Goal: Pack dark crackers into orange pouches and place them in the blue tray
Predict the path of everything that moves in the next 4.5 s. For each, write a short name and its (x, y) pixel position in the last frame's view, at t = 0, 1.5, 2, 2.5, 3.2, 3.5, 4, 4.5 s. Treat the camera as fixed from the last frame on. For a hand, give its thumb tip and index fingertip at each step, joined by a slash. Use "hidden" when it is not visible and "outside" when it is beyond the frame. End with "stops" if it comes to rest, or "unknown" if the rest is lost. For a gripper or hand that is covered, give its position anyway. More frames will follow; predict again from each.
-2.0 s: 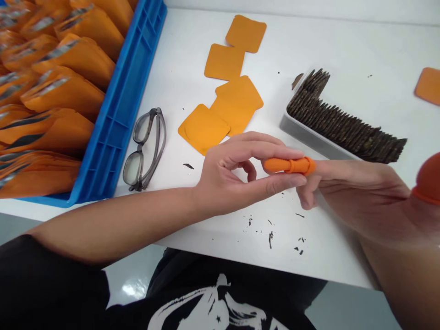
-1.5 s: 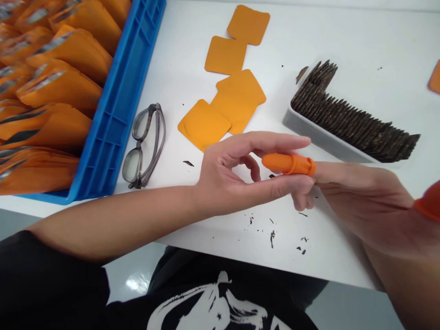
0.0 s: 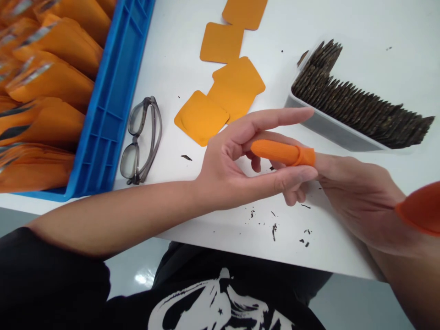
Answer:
left hand: (324, 183)/(323, 117) (314, 191)/(332, 125) (303, 174)/(319, 122) (317, 177)/(310, 96) (320, 182)/(326, 109) (315, 191)/(335, 120) (317, 192)/(340, 122) (320, 200)/(337, 123)
right hand: (380, 165)/(311, 203) outside/(304, 202) (345, 178)/(282, 178) (364, 178)/(279, 186) (348, 181)/(292, 197) (321, 185)/(300, 206) unknown

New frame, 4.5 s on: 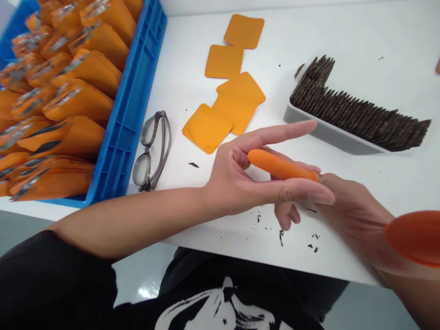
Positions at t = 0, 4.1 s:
left hand: (322, 201)/(332, 130) (345, 201)/(302, 174)

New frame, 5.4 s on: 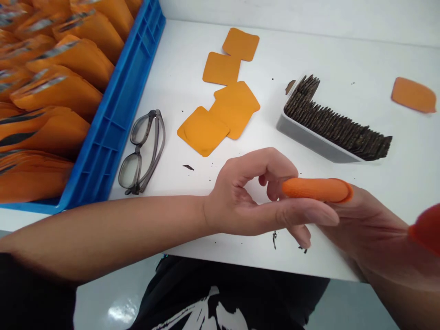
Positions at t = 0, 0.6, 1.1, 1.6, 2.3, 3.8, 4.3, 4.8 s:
orange pouch: (205, 130) (205, 130) (205, 130) (205, 130) (205, 130) (228, 157) hidden hidden
left hand: (342, 217)/(284, 202) (328, 199)/(325, 220) (335, 210)/(326, 163) (316, 198)/(378, 188) (243, 115)/(215, 145) (203, 175)/(193, 157) unknown

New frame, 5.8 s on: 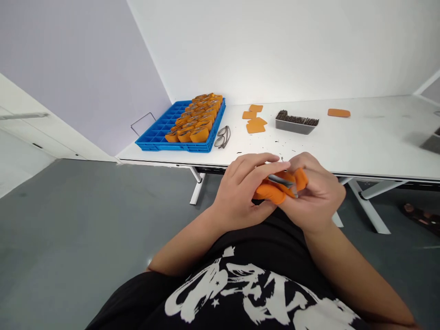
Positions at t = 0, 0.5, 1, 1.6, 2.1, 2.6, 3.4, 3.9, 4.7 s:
orange pouch: (283, 183) (265, 194) (262, 191) (249, 191) (266, 211) (256, 205) (247, 202) (256, 195) (247, 198)
left hand: (276, 194)/(288, 166) (281, 197)/(263, 188) (280, 199)/(271, 179) (263, 204)/(260, 181) (277, 220)/(277, 210) (271, 216)/(269, 201) (261, 201)/(255, 201) (263, 194)/(260, 196) (250, 195)/(251, 202)
right hand: (255, 184)/(294, 197) (256, 210)/(287, 208) (250, 214)/(265, 196) (244, 214)/(247, 200) (273, 205)/(257, 201) (258, 209)/(252, 220) (281, 213)/(259, 208) (308, 95)/(306, 93) (284, 112)/(282, 113)

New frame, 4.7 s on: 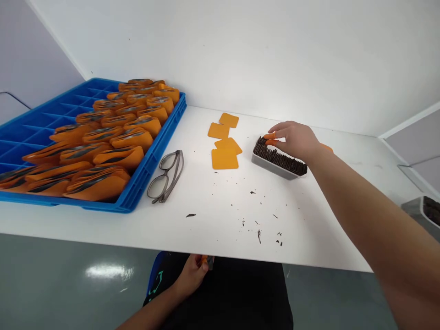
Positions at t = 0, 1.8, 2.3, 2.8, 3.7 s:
orange pouch: (206, 261) hidden hidden hidden outside

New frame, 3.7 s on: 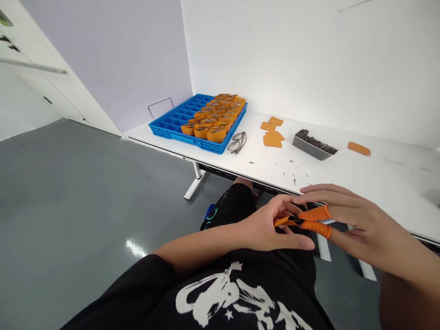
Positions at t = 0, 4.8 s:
right hand: (314, 222)/(297, 217) (253, 83)/(256, 84)

